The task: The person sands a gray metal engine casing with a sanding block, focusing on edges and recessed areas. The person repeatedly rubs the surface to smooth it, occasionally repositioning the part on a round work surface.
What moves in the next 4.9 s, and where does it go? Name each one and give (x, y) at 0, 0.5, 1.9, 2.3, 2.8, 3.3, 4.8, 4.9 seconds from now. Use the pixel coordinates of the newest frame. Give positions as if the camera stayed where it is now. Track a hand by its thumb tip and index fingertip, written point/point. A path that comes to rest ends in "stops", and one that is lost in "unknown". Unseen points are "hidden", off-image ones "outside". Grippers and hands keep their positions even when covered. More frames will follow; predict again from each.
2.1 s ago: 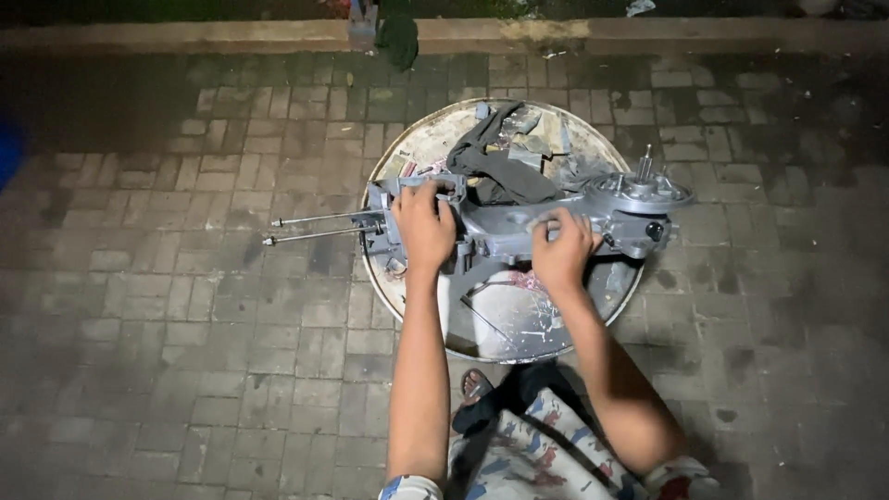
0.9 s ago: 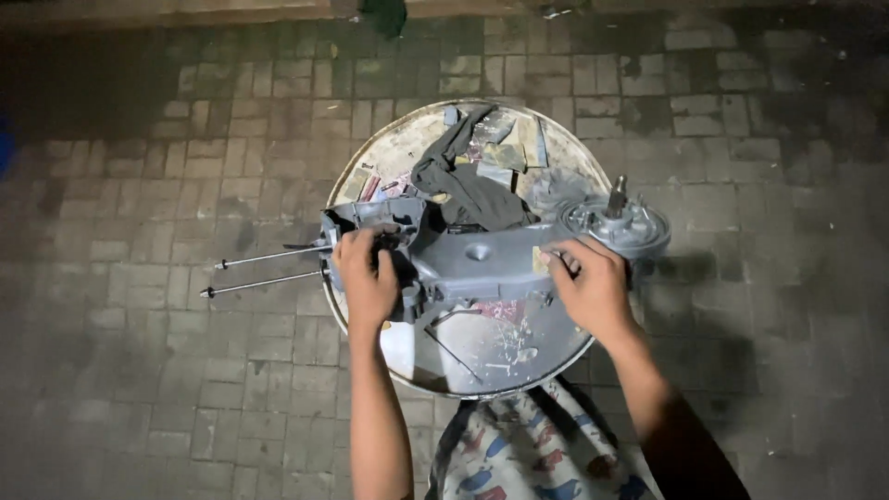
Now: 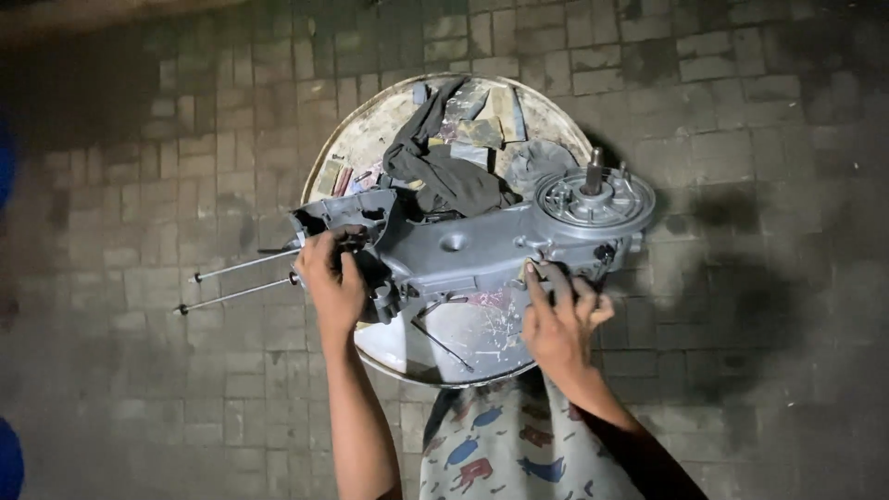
small yellow-gray sanding block: (529, 274) (514, 284) hidden hidden hidden hidden hidden hidden
right hand: (543, 297)/(527, 277) (504, 277)/(507, 280) (522, 288)/(513, 283) (528, 282)/(515, 281) (512, 299)/(497, 291) (517, 290)/(506, 303) (510, 287)/(502, 291) (523, 273)/(516, 279)

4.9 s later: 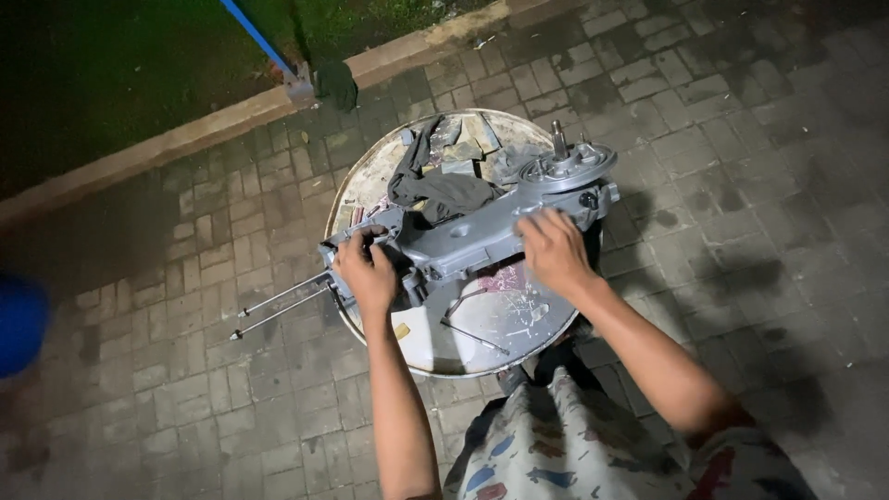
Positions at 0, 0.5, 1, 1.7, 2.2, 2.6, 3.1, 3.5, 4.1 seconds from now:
small yellow-gray sanding block: hidden hidden (518, 266) (527, 265) (545, 248) (557, 246) (546, 256) (556, 250) (550, 249)
right hand: (528, 230)/(523, 235) (515, 241)/(513, 252) (509, 257)/(510, 264) (518, 260)/(519, 265) (537, 238)/(539, 240) (551, 235)/(553, 235) (534, 246)/(539, 251) (547, 243)/(549, 246) (540, 239)/(543, 243)

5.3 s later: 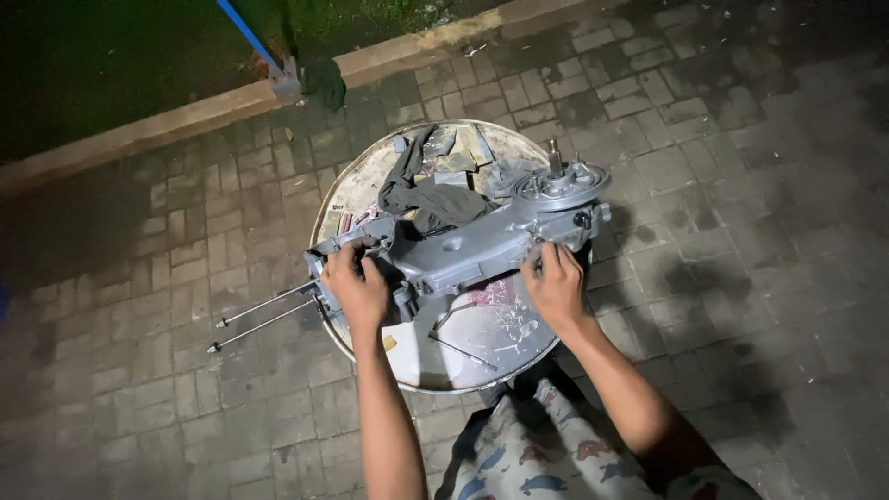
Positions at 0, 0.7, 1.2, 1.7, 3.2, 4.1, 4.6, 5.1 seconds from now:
gray metal engine casing: (458, 254) (457, 255) (454, 254) (454, 252) (435, 233) stops
small yellow-gray sanding block: (536, 258) (515, 257) (536, 238) (542, 226) hidden hidden hidden hidden
left hand: (367, 262)/(374, 244) (366, 260)/(372, 244) (369, 261)/(375, 243) (366, 265)/(369, 256) (359, 262)/(372, 255) (362, 260)/(368, 266) (365, 262)/(369, 267) (361, 259)/(374, 248)
right hand: (535, 256)/(538, 264) (506, 259)/(510, 255) (525, 241)/(532, 236) (530, 230)/(533, 221) (420, 305)/(418, 257) (391, 268)/(412, 239) (410, 330)/(420, 257) (434, 317)/(407, 235)

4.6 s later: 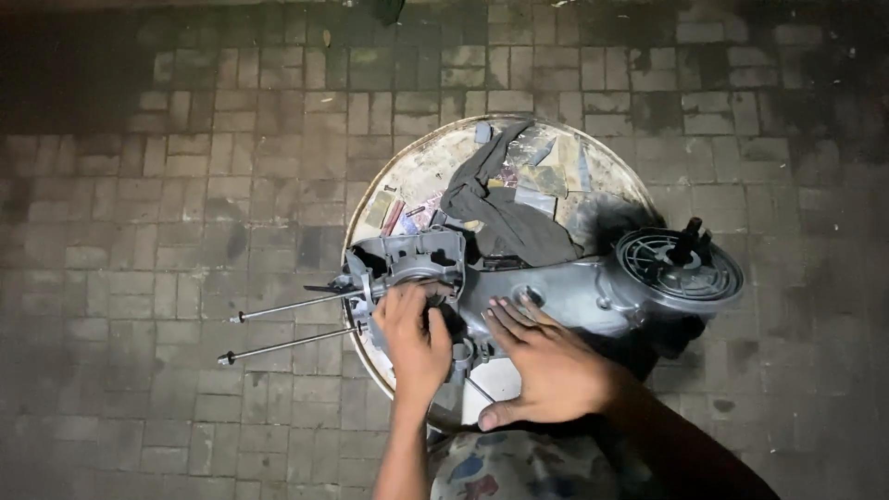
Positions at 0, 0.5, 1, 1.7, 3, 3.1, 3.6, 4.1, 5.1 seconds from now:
left hand: (431, 309)/(436, 321) (429, 308)/(447, 299) (428, 313)/(443, 302) (431, 307)/(437, 314) (433, 299)/(434, 300) (434, 302)/(435, 300) (432, 303)/(441, 301) (429, 301)/(442, 298) (427, 298)/(431, 304)
right hand: (480, 437)/(496, 320) (490, 389)/(476, 271) (498, 422)/(485, 287) (536, 402)/(487, 287) (472, 372)/(470, 301) (467, 377)/(474, 292) (485, 387)/(502, 320) (466, 403)/(476, 292) (451, 410)/(472, 300)

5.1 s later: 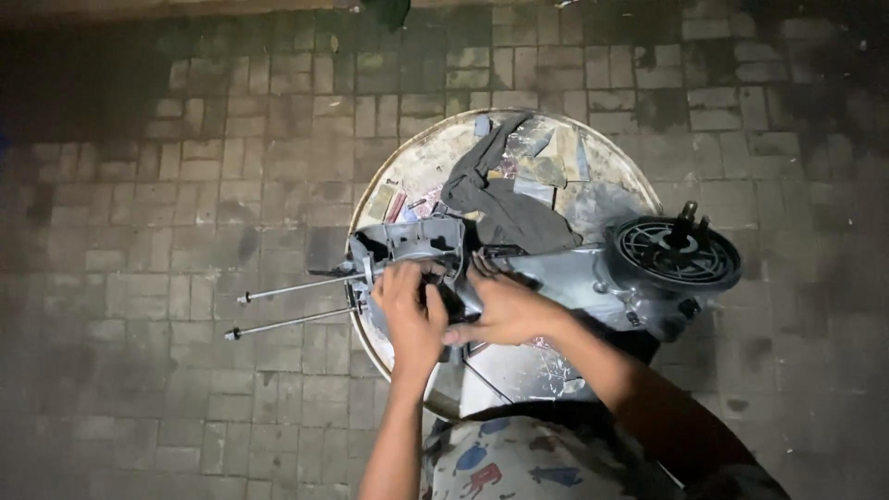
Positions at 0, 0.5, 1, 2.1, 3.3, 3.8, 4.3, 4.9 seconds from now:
small yellow-gray sanding block: hidden hidden hidden hidden (523, 264) (528, 260) (536, 266) (551, 321)
left hand: (427, 286)/(431, 292) (432, 290)/(440, 283) (426, 293)/(438, 285) (432, 293)/(440, 287) (430, 292)/(442, 287) (431, 292)/(444, 282) (432, 292)/(445, 280) (429, 285)/(440, 275)
right hand: (447, 390)/(470, 287) (466, 404)/(459, 294) (516, 337)/(516, 324) (499, 332)/(530, 297) (521, 256)/(522, 254) (531, 264)/(532, 259) (539, 268)/(535, 238) (555, 331)/(566, 332)

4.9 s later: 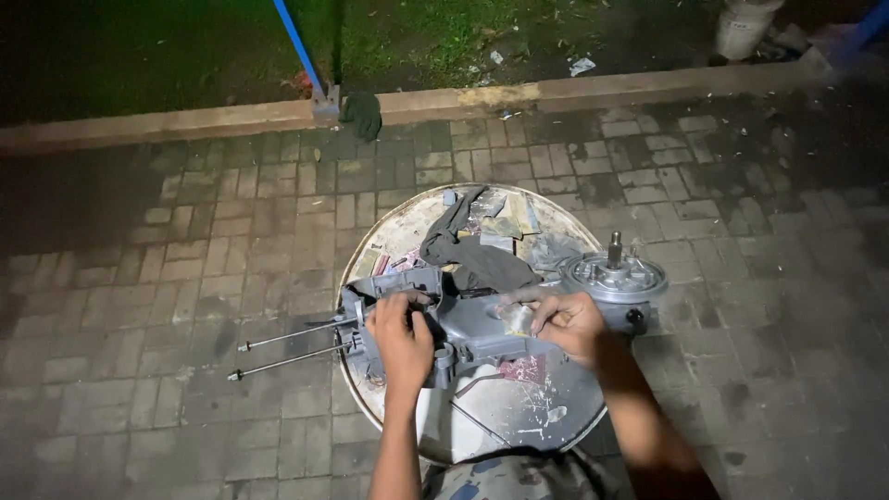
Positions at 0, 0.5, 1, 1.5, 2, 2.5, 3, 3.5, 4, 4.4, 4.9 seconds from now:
small yellow-gray sanding block: (518, 321) (520, 338) (512, 340) (496, 314) (499, 314) (491, 306) (468, 316) hidden hidden hidden hidden
left hand: (413, 316)/(422, 306) (479, 341)/(485, 327) (500, 348)/(503, 342) (476, 312)/(482, 308) (491, 321)/(489, 309) (463, 326)/(448, 305) (411, 305)/(404, 293) (433, 309)/(419, 311) (430, 310)/(424, 325) stops
right hand: (523, 329)/(532, 329) (529, 336)/(525, 323) (529, 328)/(518, 324) (508, 313)/(506, 302) (504, 322)/(497, 304) (503, 308)/(494, 321) (481, 313)/(471, 312) (477, 348)/(467, 329) (471, 330)/(456, 317) (470, 326)/(460, 320) (489, 338)/(458, 322)

